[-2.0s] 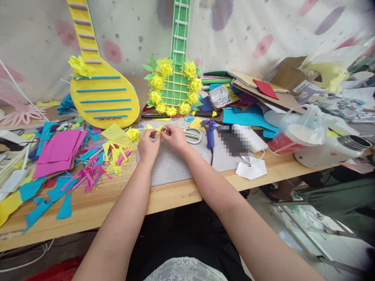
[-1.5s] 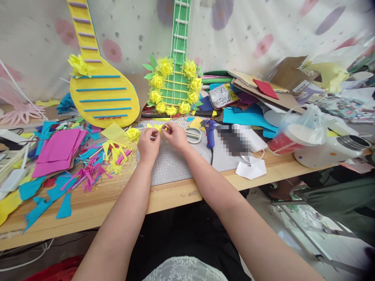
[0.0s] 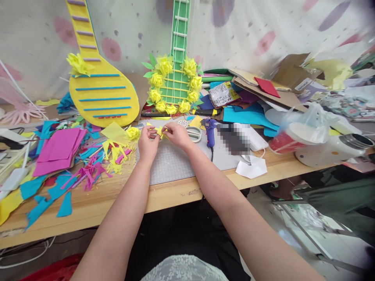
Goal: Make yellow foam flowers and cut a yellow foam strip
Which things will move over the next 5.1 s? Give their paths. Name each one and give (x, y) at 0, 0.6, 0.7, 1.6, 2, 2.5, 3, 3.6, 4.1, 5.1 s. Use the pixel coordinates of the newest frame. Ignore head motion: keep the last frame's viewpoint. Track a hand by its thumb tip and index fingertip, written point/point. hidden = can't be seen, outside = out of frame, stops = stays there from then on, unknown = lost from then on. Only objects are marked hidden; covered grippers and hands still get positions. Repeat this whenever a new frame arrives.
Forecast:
right hand: (165, 132)/(162, 133) (164, 131)/(162, 131) (164, 131)/(162, 131) (161, 135)/(160, 134) (160, 137)/(161, 133) (165, 135)/(162, 133) (158, 134)/(158, 132) (158, 135)/(157, 132) (158, 133)/(157, 132) (160, 138)/(157, 137)

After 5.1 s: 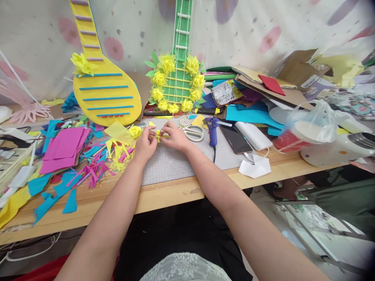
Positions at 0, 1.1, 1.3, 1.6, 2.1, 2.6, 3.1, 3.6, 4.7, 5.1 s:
yellow foam flower: (158, 135) (159, 135) (160, 136) (161, 134) (161, 132) (160, 130) (160, 137) (161, 135) (166, 144) (166, 141)
thin pale stick: hidden (175, 127) (170, 129) (168, 130) (168, 132) (168, 130) hidden hidden hidden hidden
left hand: (155, 139)/(156, 128) (160, 139)/(155, 131) (159, 139)/(153, 130) (161, 139)/(152, 131) (158, 138)/(156, 136) (158, 136)/(157, 137) (158, 137)/(158, 139) (161, 137)/(160, 137) (162, 142)/(164, 140) (159, 140)/(161, 138)
right hand: (162, 137)/(160, 136) (177, 117)/(178, 122) (168, 126)/(172, 129) (166, 133)/(168, 133) (163, 135)/(170, 138) (166, 132)/(169, 137) (161, 139)/(161, 137) (163, 138)/(164, 137) (168, 143)/(168, 142) (169, 141)/(169, 141)

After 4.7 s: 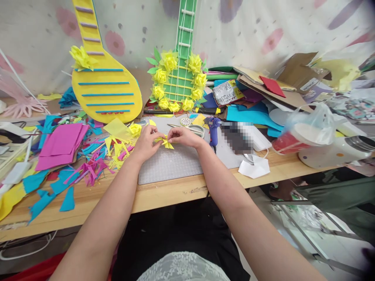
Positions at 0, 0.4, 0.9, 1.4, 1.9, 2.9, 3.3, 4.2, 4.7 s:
yellow foam flower: (166, 143) (166, 140) (165, 124) (159, 123) (158, 123) (155, 127) (158, 126) stops
left hand: (162, 140)/(165, 139) (160, 138)/(162, 137) (161, 130)/(160, 133) (157, 131)/(157, 131) stops
right hand: (169, 142)/(169, 141) (170, 140)/(170, 139) (168, 128)/(166, 129) (159, 131)/(159, 133) (158, 133)/(158, 134) (166, 130)/(165, 121) (161, 133)/(164, 127) (161, 129)/(170, 126) (160, 131)/(169, 127)

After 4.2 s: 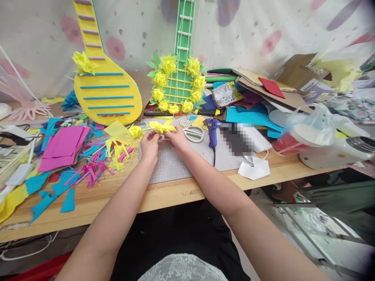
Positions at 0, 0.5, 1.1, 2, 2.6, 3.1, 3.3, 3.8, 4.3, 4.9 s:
yellow foam flower: (162, 127) (160, 128) (165, 128) (161, 128) (152, 127) (152, 129) (151, 127) (155, 128) (159, 130) (158, 128)
left hand: (161, 132)/(157, 131) (158, 132)/(156, 131) (160, 133)/(158, 132) (158, 131)/(157, 133) (149, 129)/(149, 131) (150, 128)/(148, 132) (148, 131)/(148, 131) (154, 132)/(157, 130) (156, 133)/(157, 132) (154, 131)/(154, 130)
right hand: (161, 131)/(169, 128) (160, 133)/(168, 129) (162, 131)/(167, 125) (159, 133)/(165, 125) (157, 135)/(162, 139) (155, 136)/(162, 144) (157, 135)/(162, 139) (160, 133)/(161, 132) (164, 133)/(165, 131) (163, 133)/(164, 130)

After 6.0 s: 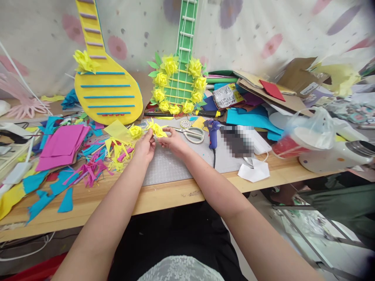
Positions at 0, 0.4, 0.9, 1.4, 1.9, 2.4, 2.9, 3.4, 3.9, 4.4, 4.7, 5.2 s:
yellow foam flower: (156, 130) (158, 130) (156, 129) (156, 130) (156, 131) (157, 130) (158, 131) (159, 132) (156, 131) (157, 133) (158, 133) (165, 128)
left hand: (152, 128)/(152, 131) (156, 132)/(153, 132) (154, 130)/(152, 131) (155, 133)/(153, 132) (156, 133)/(152, 133) (158, 132)/(153, 132) (155, 132)/(153, 133) (158, 133)/(154, 133) (153, 132)/(149, 131) (154, 133)/(150, 132) (156, 134)/(152, 132) (161, 131)/(153, 131)
right hand: (157, 140)/(162, 130) (159, 138)/(166, 130) (157, 138)/(167, 131) (156, 140)/(166, 132) (156, 142)/(164, 133) (157, 140)/(166, 132) (157, 143)/(164, 138) (157, 144)/(163, 136) (155, 149)/(162, 138) (174, 133)/(173, 129) (165, 139)/(164, 135) (169, 132)/(169, 133)

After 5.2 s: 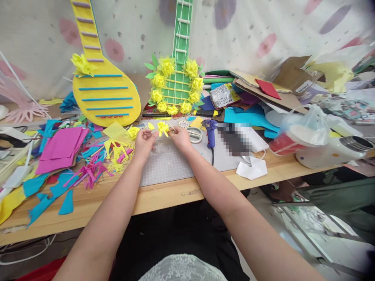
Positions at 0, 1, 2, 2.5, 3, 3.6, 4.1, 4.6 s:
yellow foam flower: (163, 129) (160, 131) (161, 133) (161, 133) (159, 134) (160, 136) stops
thin pale stick: (172, 130) (170, 130) (169, 132) (167, 131) (169, 129) (164, 131) (164, 134) (164, 134)
left hand: (160, 132)/(152, 132) (152, 135)/(152, 132) (156, 137)/(157, 133) (158, 138)/(158, 133) (157, 138)/(159, 133) (155, 138)/(159, 135) (154, 141)/(158, 141) (153, 134)/(153, 133)
right hand: (167, 132)/(167, 133) (165, 136)/(166, 137) (164, 137)/(164, 136) (162, 135)/(160, 133) (163, 133)/(162, 134) (162, 135)/(161, 135) (162, 141)/(160, 139) (160, 140)/(160, 141)

